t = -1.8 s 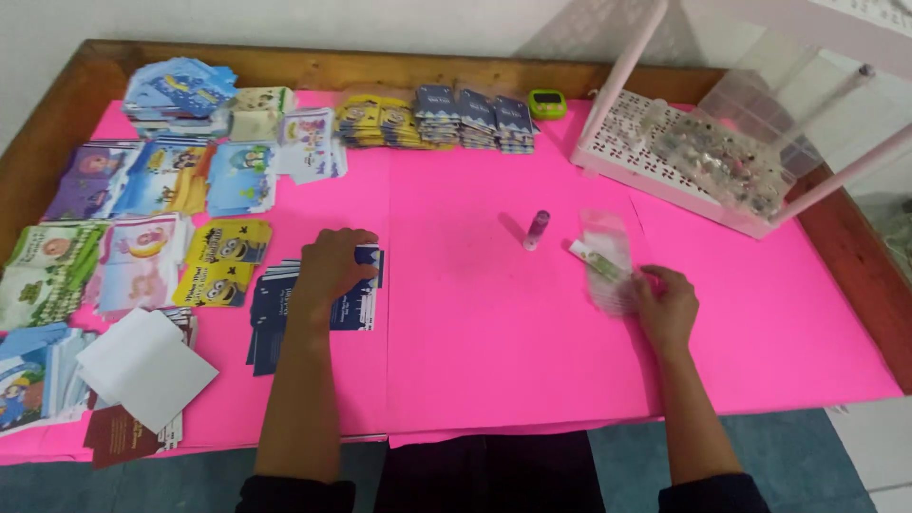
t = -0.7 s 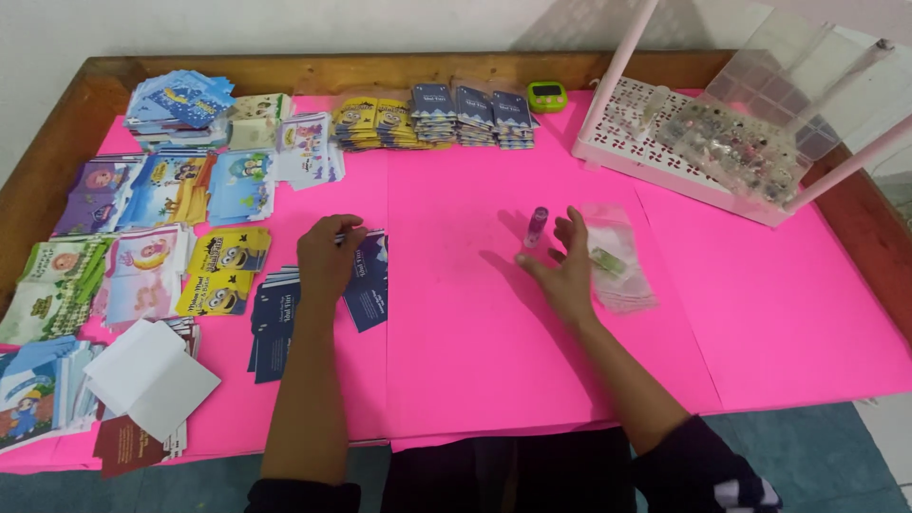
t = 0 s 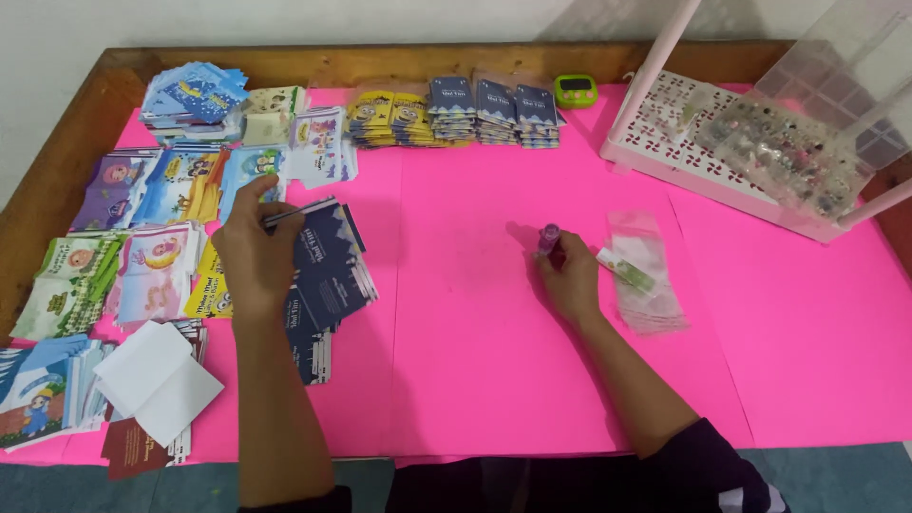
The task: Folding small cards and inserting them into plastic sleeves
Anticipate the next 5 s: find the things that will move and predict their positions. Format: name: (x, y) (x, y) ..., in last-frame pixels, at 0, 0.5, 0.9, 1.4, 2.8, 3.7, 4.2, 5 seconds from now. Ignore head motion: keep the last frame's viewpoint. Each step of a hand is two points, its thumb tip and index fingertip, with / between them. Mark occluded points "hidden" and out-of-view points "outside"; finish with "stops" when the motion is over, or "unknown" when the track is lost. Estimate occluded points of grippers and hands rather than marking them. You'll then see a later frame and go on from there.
navy printed envelope card: (329, 262) (463, 245) (474, 208) (483, 242) (492, 246) stops
purple glue stick: (547, 241) (555, 232) (558, 224) (557, 229) (529, 235) (524, 256) (517, 262) (476, 273)
left hand: (292, 215)/(275, 180) (449, 209)/(448, 195) (436, 209)/(434, 184) (484, 272)/(483, 270) (495, 287)/(501, 233) (493, 283)/(499, 232) (464, 257)/(473, 213) (472, 260)/(466, 212)
right hand: (537, 256)/(546, 243) (545, 252)/(568, 214) (558, 242)/(563, 214) (560, 241)/(564, 225) (531, 246)/(541, 215) (523, 271)/(523, 240) (518, 274)/(530, 243) (484, 284)/(484, 257)

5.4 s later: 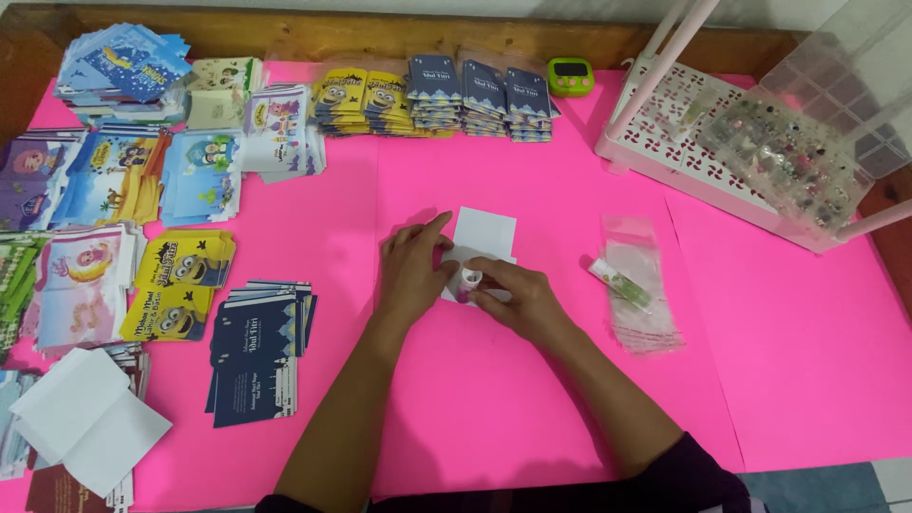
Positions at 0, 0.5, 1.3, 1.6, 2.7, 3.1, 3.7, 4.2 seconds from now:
purple glue stick: (467, 282) (498, 291) (547, 267) stops
left hand: (453, 266)/(449, 217) (450, 263)/(452, 222) (491, 321)/(495, 278) (488, 310)/(490, 287) (458, 314)/(471, 275) (456, 298)/(464, 280) (453, 294)/(458, 278) (453, 295)/(457, 280)
right hand: (473, 293)/(470, 263) (502, 303)/(496, 274) (547, 293)/(545, 260) (546, 289)/(548, 257) (476, 298)/(477, 297) (470, 298)/(471, 286) (472, 293)/(474, 285) (474, 287)/(475, 282)

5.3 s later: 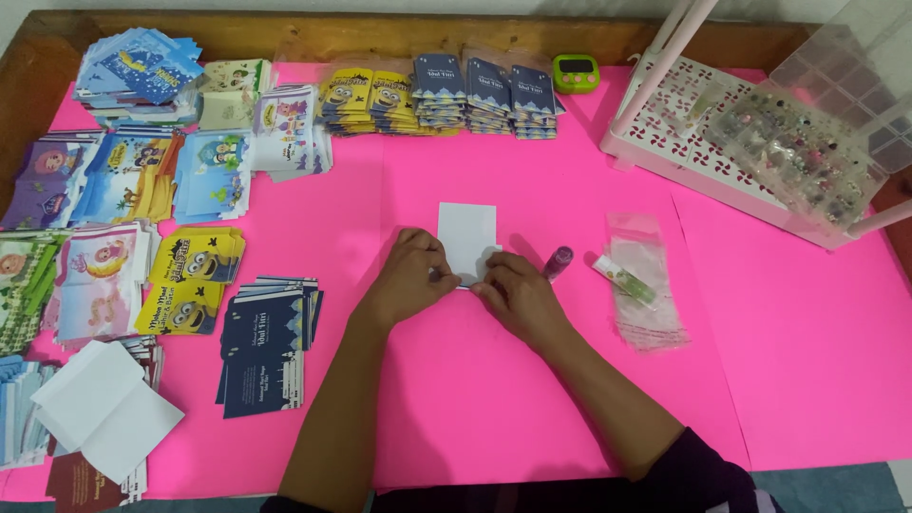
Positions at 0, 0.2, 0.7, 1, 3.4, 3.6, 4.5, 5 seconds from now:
navy printed envelope card: (467, 245) (467, 245) (468, 244) (468, 243) (466, 236) (465, 236) (478, 263) (478, 256)
left hand: (450, 280)/(447, 283) (451, 278)/(446, 281) (449, 280)/(444, 281) (451, 281)/(446, 280) (423, 261)/(434, 252) (422, 261)/(434, 253) (434, 255)/(440, 244) (445, 285)/(441, 285)

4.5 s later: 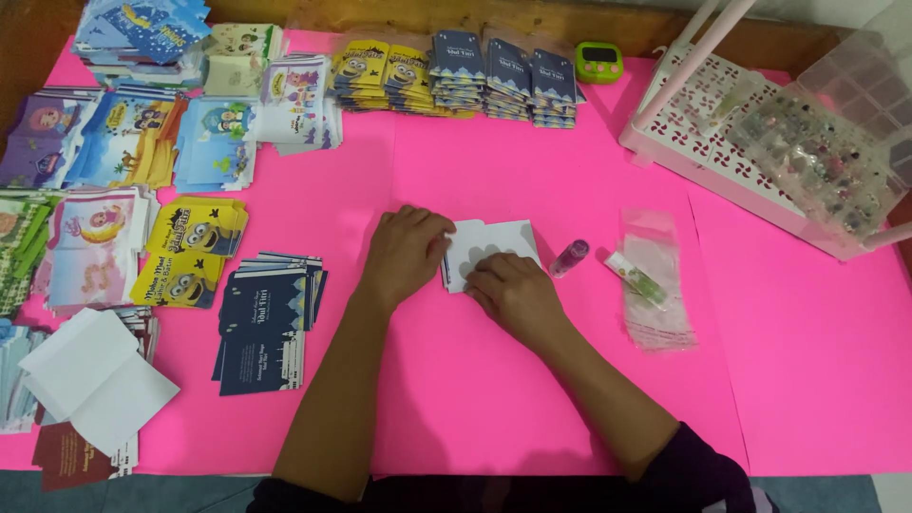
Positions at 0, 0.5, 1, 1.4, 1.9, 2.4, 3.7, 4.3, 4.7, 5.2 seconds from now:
left hand: (444, 244)/(451, 233) (454, 275)/(449, 275) (458, 282)/(457, 280) (456, 276)/(463, 257) (446, 269)/(460, 253) (445, 272)/(462, 235) (440, 268)/(453, 221) (462, 270)/(459, 221) (451, 270)/(458, 216) (429, 244)/(448, 206)
right hand: (471, 290)/(472, 279) (472, 278)/(477, 275) (479, 277)/(482, 277) (481, 272)/(486, 274) (480, 269)/(488, 272) (483, 267)/(493, 272) (478, 267)/(493, 258) (480, 301)/(470, 279) (485, 305)/(473, 280) (473, 297)/(454, 274)

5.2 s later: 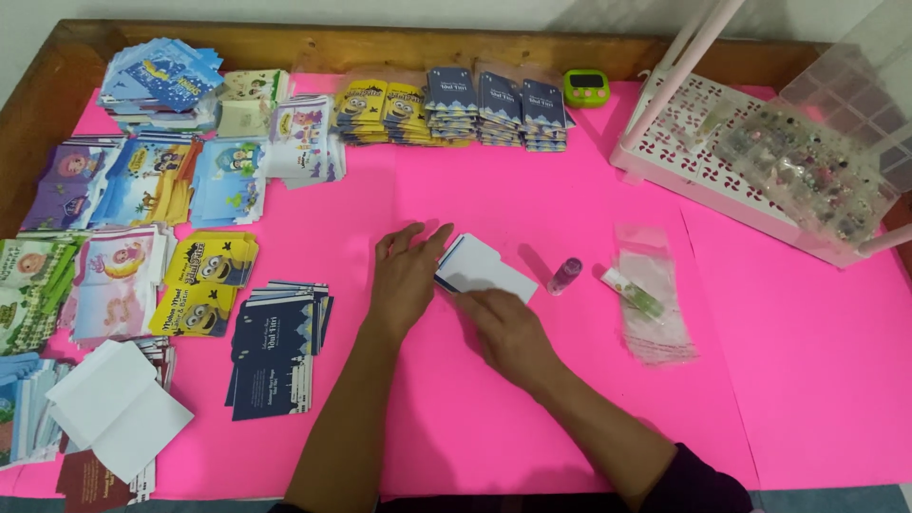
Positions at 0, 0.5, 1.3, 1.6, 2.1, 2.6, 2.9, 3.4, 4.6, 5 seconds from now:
navy printed envelope card: (484, 275) (470, 323) (472, 308) (474, 295) (476, 297) (485, 272) (480, 277) (481, 272) (491, 268) (495, 273)
left hand: (429, 266)/(445, 229) (439, 259)/(447, 229) (425, 284)/(446, 241) (438, 303)/(450, 227) (454, 302)/(458, 279) (460, 292)/(454, 283) (459, 271)/(445, 269) (463, 256)/(451, 255) (464, 277)/(461, 270) (464, 278)/(461, 264)
right hand: (472, 316)/(453, 295) (473, 302)/(472, 279) (506, 282)/(502, 259) (512, 280)/(507, 262) (514, 276)/(512, 258) (510, 276)/(510, 256) (501, 275)/(500, 256) (509, 280)/(507, 255) (493, 290)/(534, 239) (492, 289)/(524, 234)

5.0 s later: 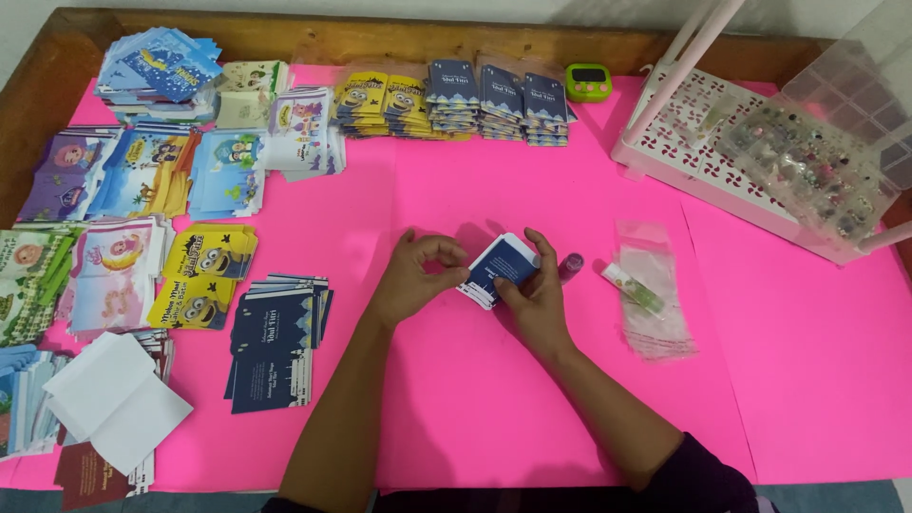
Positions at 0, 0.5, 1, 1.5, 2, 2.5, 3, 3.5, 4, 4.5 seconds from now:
navy printed envelope card: (497, 271) (496, 272) (493, 274) (498, 269) (498, 269) (494, 267) (489, 251) (487, 245) (488, 246) (489, 272)
left hand: (466, 276)/(464, 261) (470, 280)/(465, 274) (467, 274)/(466, 272) (476, 287)/(469, 277) (469, 279)/(467, 276) (462, 274)/(464, 274) (458, 261)/(459, 265) (454, 256)/(455, 260) (456, 257)/(456, 260) (458, 276)/(457, 277)
right hand: (495, 287)/(528, 232) (491, 292)/(540, 231) (492, 281)/(501, 249) (502, 270)/(518, 240) (503, 267)/(519, 242) (515, 260)/(501, 261) (493, 266)/(489, 258) (491, 274)/(494, 253) (487, 277)/(493, 252) (515, 262)/(512, 290)

